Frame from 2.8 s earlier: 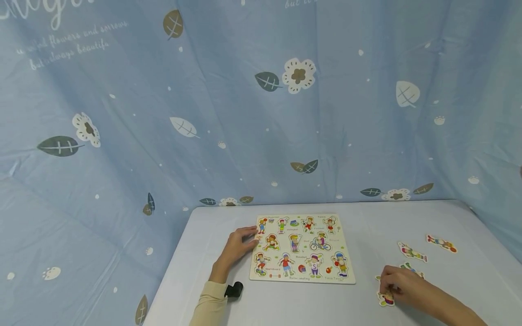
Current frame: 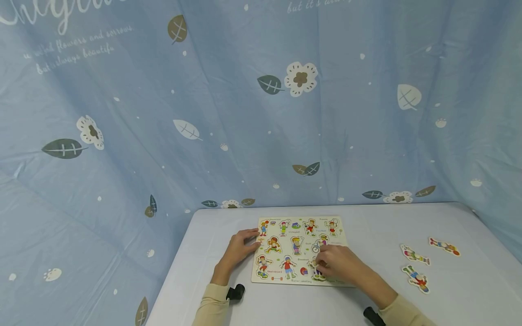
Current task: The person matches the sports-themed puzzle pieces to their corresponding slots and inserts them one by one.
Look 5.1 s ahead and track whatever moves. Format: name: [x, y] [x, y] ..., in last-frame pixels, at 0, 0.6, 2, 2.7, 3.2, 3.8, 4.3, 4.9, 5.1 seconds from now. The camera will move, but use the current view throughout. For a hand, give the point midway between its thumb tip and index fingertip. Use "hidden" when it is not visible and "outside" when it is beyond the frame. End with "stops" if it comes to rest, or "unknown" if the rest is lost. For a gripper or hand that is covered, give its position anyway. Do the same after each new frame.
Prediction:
right hand: [317, 270] [313, 271] [314, 274] [332, 266] [354, 261] [393, 262] [408, 263] [415, 264] [416, 264]

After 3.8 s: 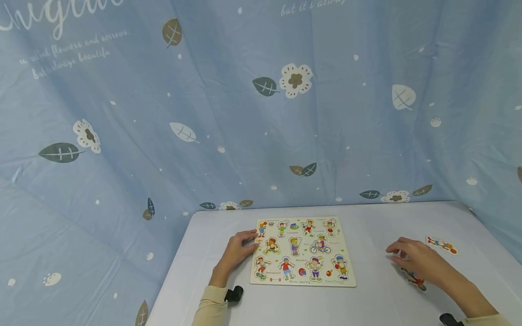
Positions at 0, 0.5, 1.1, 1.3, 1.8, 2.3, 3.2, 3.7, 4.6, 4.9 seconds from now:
puzzle piece of child in green top: [412, 254] [412, 254] [411, 253] [411, 252] [411, 253] [408, 251] [370, 244] [341, 236] [301, 230] [293, 229]
right hand: [390, 261] [406, 262] [413, 263] [414, 263] [414, 263] [409, 262] [366, 247] [337, 238] [297, 235] [289, 232]

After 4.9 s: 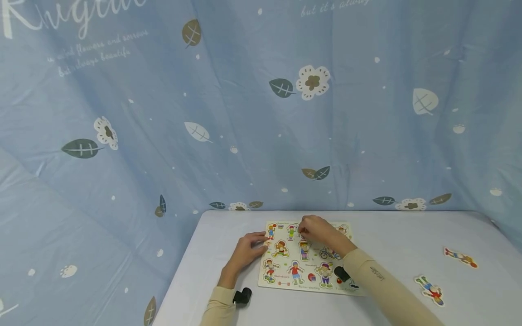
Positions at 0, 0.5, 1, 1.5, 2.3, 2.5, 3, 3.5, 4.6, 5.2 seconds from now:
puzzle piece of child in green top: [303, 233] [294, 232] stops
right hand: [299, 236] [290, 235] [286, 235] [286, 235] [290, 241] [292, 242] [315, 249] [363, 263] [425, 294] [432, 297]

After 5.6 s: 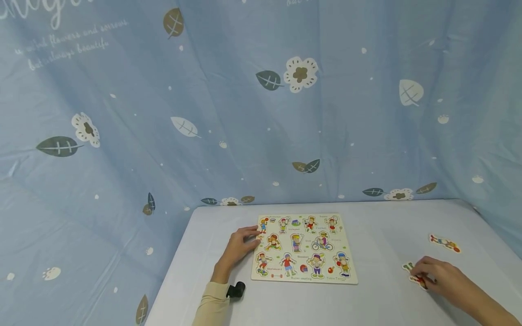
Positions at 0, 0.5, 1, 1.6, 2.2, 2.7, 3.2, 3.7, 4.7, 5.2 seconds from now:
puzzle piece of skater in red shirt and blue pants: [417, 275] [413, 273] [401, 270] [384, 263] [347, 255] [320, 254] [297, 259] [288, 265] stops
right hand: [421, 283] [416, 282] [401, 274] [386, 270] [347, 260] [317, 259] [295, 264] [286, 268] stops

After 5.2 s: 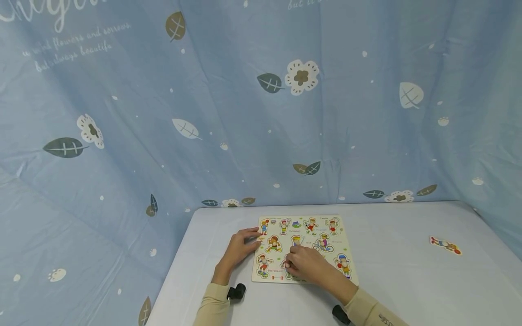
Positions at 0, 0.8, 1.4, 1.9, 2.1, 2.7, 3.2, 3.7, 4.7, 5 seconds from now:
right hand: [288, 271] [308, 261] [355, 252] [375, 253] [385, 252] [413, 243] [439, 242] [447, 247] stops

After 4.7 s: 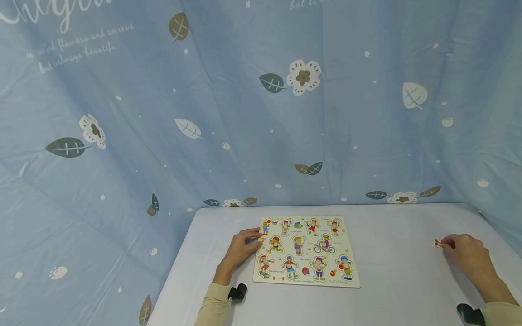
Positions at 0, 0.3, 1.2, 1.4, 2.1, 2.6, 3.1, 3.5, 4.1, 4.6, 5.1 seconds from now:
puzzle piece of basketball player with orange ball: [444, 244] [444, 245] [427, 240] [416, 237] [382, 231] [366, 230] [353, 230] [338, 230] [312, 230] [300, 229] [287, 228]
right hand: [450, 250] [450, 249] [432, 244] [421, 241] [385, 234] [367, 231] [352, 229] [339, 229] [309, 229] [297, 228] [284, 226]

